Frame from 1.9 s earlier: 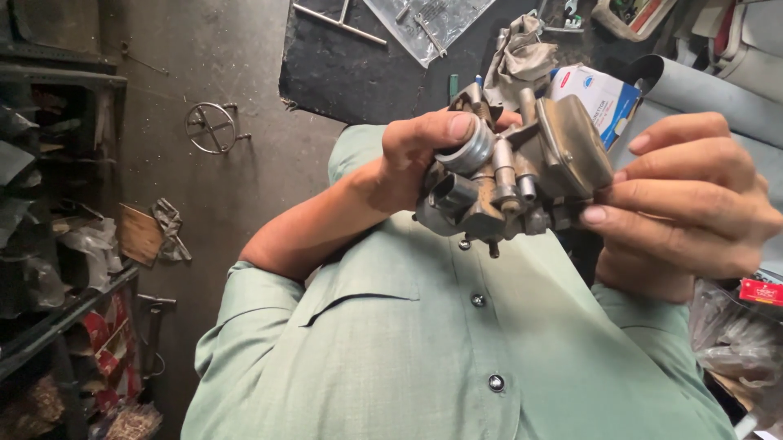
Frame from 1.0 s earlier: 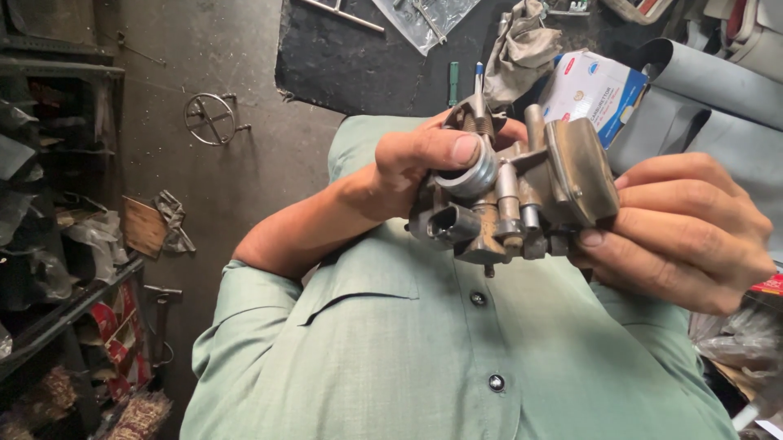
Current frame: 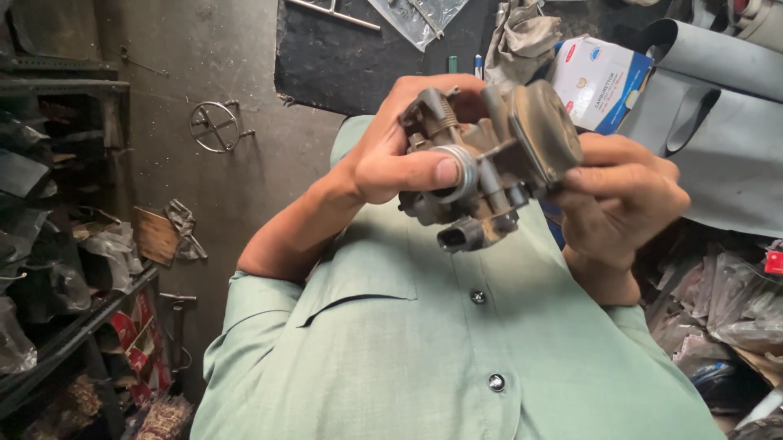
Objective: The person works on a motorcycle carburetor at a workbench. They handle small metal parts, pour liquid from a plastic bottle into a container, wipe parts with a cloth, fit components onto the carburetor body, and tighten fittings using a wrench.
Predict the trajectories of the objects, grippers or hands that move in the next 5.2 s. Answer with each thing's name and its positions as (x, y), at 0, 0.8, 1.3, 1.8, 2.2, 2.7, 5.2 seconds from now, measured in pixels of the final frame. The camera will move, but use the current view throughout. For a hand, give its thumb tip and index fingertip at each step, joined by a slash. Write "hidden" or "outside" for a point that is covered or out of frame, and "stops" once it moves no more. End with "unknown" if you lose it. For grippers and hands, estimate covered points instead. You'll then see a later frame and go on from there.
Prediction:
metal motorcycle carburetor: (487, 161) (411, 122) (420, 74) (474, 63) (431, 71) (396, 76) outside
dirty grey-white cloth rag: (522, 43) (522, 43) (522, 43) (618, 54) (765, 105) (590, 40) (590, 40)
left hand: (445, 176)/(494, 126) (379, 140)/(416, 85) (391, 99)/(411, 48) (437, 76)/(490, 38) (378, 40)/(455, 18) (346, 43)/(419, 27) outside
right hand: (566, 201)/(573, 177) (489, 122)/(490, 82) (494, 126)/(499, 122) (544, 114)/(554, 102) (771, 141)/(765, 147) (579, 82)/(593, 66) outside

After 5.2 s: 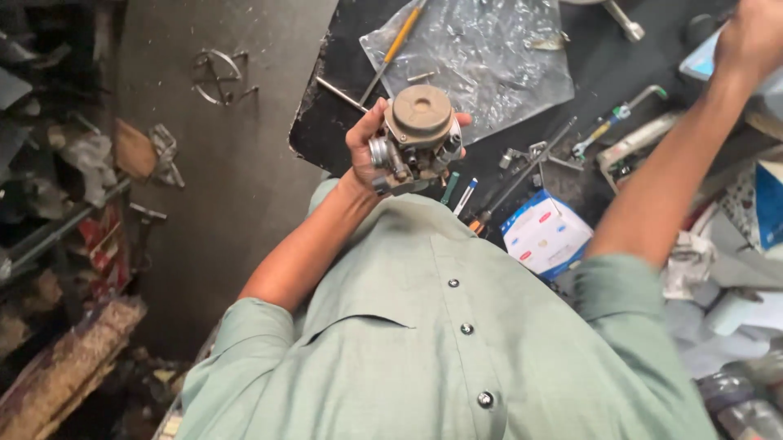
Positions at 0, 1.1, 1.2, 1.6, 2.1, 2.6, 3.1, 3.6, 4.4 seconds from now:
metal motorcycle carburetor: (416, 138) (370, 206) (370, 208) (374, 213) (366, 205) (369, 209) (370, 209) (377, 216) (371, 217)
steel open-end wrench: hidden (410, 233) (406, 234) (410, 239) (430, 263) (411, 253) (402, 265) (394, 291) (425, 285)
left hand: (377, 95)/(449, 96) (352, 169)/(398, 193) (351, 168)/(395, 191) (362, 181)/(393, 197) (347, 160)/(398, 186) (350, 164)/(396, 194) (356, 166)/(399, 194) (363, 174)/(405, 204) (354, 174)/(404, 205)
right hand: outside/(745, 27) (407, 239)/(411, 219) (404, 240)/(408, 221) (420, 260)/(421, 261) (420, 252)/(425, 245) (409, 258)/(412, 250) (407, 280)/(402, 263) (387, 276)/(392, 279) (431, 299)/(445, 303)

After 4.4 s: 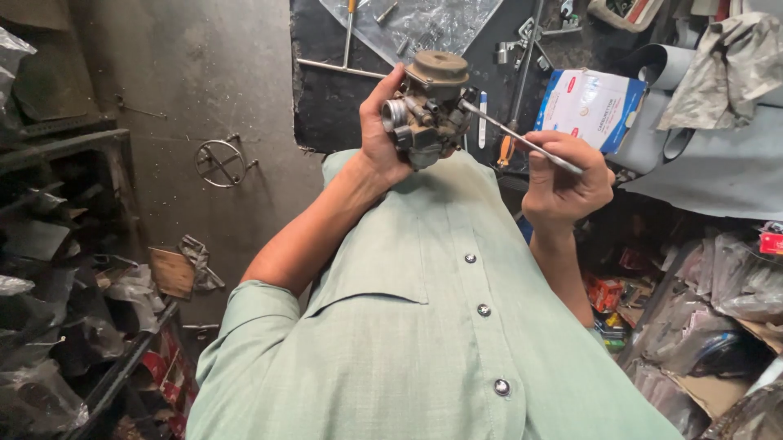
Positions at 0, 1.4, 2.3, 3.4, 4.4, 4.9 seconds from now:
metal motorcycle carburetor: (429, 108) (430, 106) (427, 105) (411, 129) (439, 89) (471, 104)
steel open-end wrench: (521, 138) (522, 138) (531, 137) (504, 44) (401, 36) (445, 48)
left hand: (394, 65)/(456, 77) (397, 63)/(457, 76) (388, 64)/(454, 77) (371, 90)/(434, 84) (384, 69)/(433, 42) (429, 117)/(476, 52)
right hand: (535, 146)/(552, 142) (537, 151)/(554, 140) (542, 148)/(571, 142) (514, 33)/(529, 22) (483, 124)/(449, 81) (468, 130)/(442, 91)

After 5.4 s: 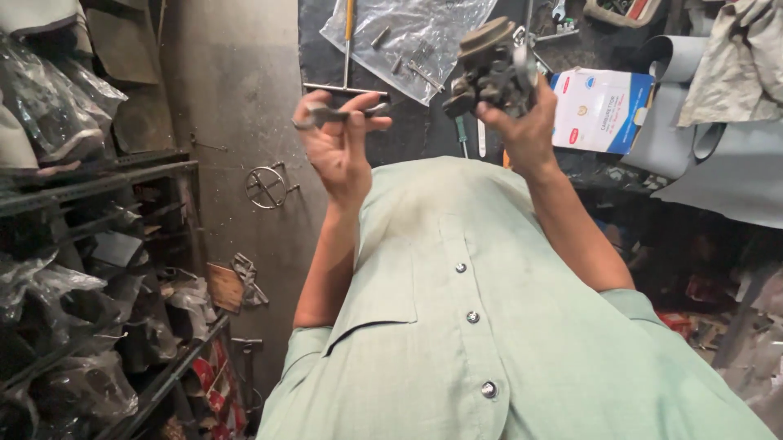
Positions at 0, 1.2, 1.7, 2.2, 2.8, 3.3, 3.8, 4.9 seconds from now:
metal motorcycle carburetor: (493, 71) (490, 90) (497, 90) (492, 91) (496, 91) (496, 99) (493, 94) (488, 114)
steel open-end wrench: (343, 114) (453, 123) (432, 108) (450, 124) (461, 127) (433, 128) (458, 143) (425, 139)
left hand: (358, 110)/(343, 99) (466, 114)/(481, 90) (422, 121)/(419, 106) (446, 137)/(437, 123) (449, 135)/(455, 117) (417, 139)/(406, 133) (447, 165)/(459, 147) (408, 148)/(416, 140)
right hand: (481, 110)/(494, 72) (465, 125)/(506, 98) (477, 130)/(514, 97) (471, 126)/(508, 104) (472, 123)/(514, 102) (481, 138)/(502, 97) (473, 124)/(513, 106) (479, 151)/(506, 114)

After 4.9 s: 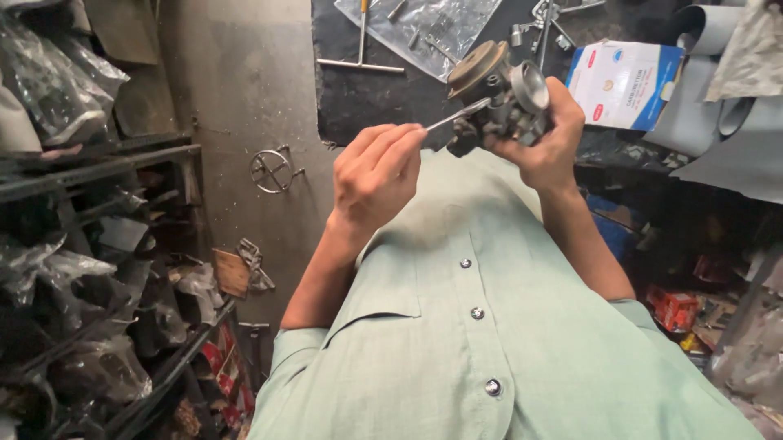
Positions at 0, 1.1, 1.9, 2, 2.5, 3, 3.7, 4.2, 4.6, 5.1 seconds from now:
metal motorcycle carburetor: (497, 98) (522, 86) (530, 83) (529, 83) (522, 84) (531, 92) (519, 84) (515, 84) (523, 85) (524, 81)
steel open-end wrench: (431, 127) (474, 114) (457, 115) (463, 120) (485, 120) (455, 105) (462, 130) (476, 126) (453, 101) (473, 119)
left hand: (413, 137)/(420, 128) (452, 132)/(467, 120) (440, 132)/(461, 117) (443, 139)/(464, 122) (477, 144)/(504, 111) (433, 117)/(442, 101) (449, 153)/(463, 134) (464, 163)/(479, 136) (429, 114)/(439, 104) (461, 136)/(473, 123)
right hand: (488, 136)/(515, 96) (498, 122)/(545, 106) (502, 116)/(545, 102) (501, 115)/(545, 102) (504, 105)/(546, 108) (509, 126)/(547, 103) (487, 116)/(537, 102) (490, 111)/(545, 112) (507, 124)/(535, 87) (497, 115)/(543, 103)

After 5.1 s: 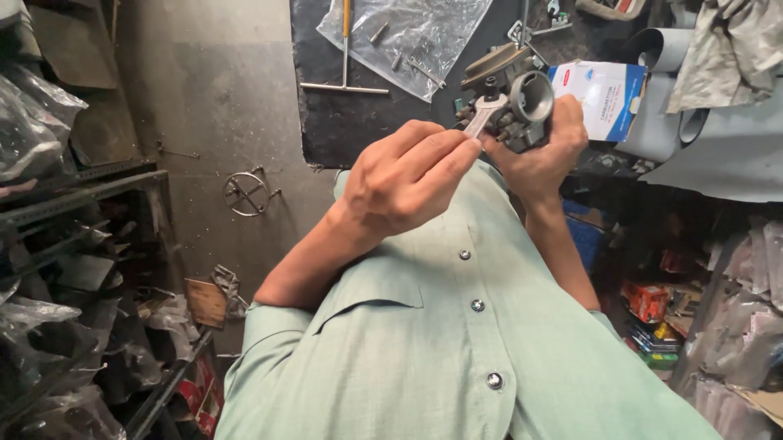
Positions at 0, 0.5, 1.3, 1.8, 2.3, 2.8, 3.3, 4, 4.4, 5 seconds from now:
metal motorcycle carburetor: (507, 97) (507, 96) (517, 102) (508, 97) (523, 98) (522, 100) (521, 98) (524, 100) (529, 96) (523, 103)
steel open-end wrench: (469, 134) (506, 129) (451, 116) (463, 137) (475, 133) (483, 144) (501, 148) (482, 148) (489, 147) (479, 139)
left hand: (456, 150)/(470, 138) (487, 151)/(513, 127) (435, 131)/(431, 119) (455, 152)/(464, 132) (461, 146)/(463, 135) (477, 152)/(482, 144) (490, 161)/(510, 147) (470, 157)/(476, 145) (475, 157)/(487, 146) (462, 149)/(469, 125)
right hand: (483, 129)/(525, 116) (497, 121)/(530, 123) (502, 136)/(525, 104) (483, 129)/(531, 115) (525, 137)/(529, 99) (520, 135)/(530, 101) (504, 133)/(541, 112) (509, 139)/(539, 109) (512, 137)/(541, 108) (521, 140)/(533, 97)

